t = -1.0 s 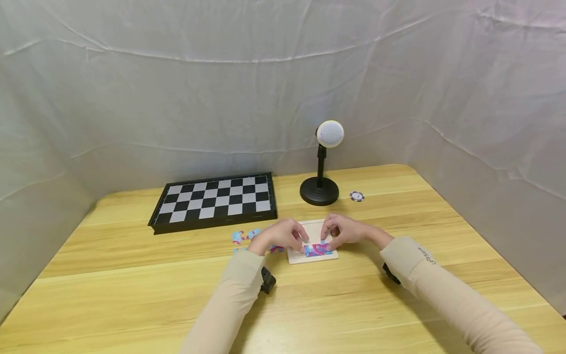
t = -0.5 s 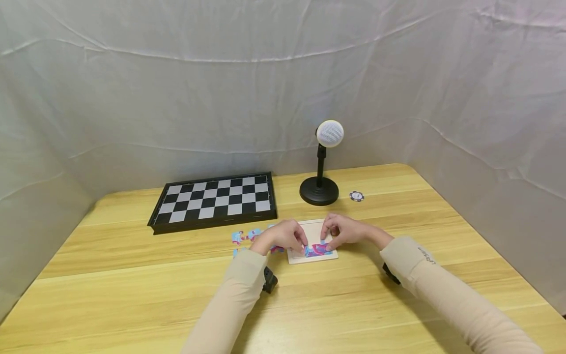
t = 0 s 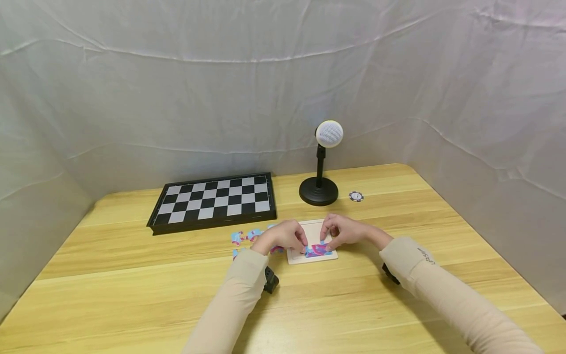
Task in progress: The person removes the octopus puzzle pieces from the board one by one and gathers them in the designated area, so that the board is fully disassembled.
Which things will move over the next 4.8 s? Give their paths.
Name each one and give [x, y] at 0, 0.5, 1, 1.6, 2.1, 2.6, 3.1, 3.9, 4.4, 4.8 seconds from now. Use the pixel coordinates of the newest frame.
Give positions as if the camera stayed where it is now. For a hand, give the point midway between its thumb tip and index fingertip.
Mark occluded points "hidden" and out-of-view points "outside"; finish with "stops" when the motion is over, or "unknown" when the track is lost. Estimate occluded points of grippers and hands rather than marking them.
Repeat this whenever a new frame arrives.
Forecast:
blue, purple and pink puzzle piece: [312, 251] [312, 250] [308, 249] [301, 248] [291, 249] [276, 251] [264, 256] [260, 268] stops
left hand: [306, 249] [308, 246] [308, 243] [298, 242] [287, 244] [273, 246] [261, 251] [256, 264] [258, 261] [266, 257]

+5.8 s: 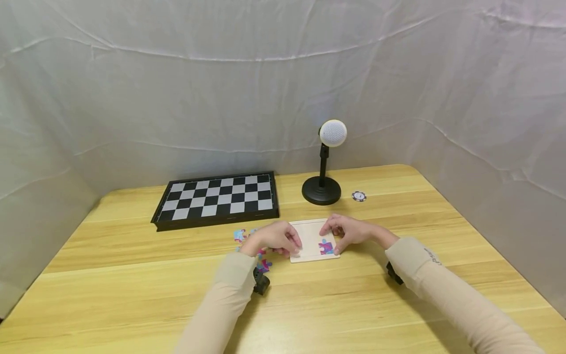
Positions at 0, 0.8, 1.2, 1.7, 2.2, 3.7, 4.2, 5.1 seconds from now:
purple and blue corner puzzle piece: [326, 249] [326, 249] [326, 249] [326, 249] [326, 247] [308, 248] [295, 249] hidden
left hand: [301, 250] [320, 242] [322, 243] [323, 242] [325, 239] [309, 238] [296, 241] unknown

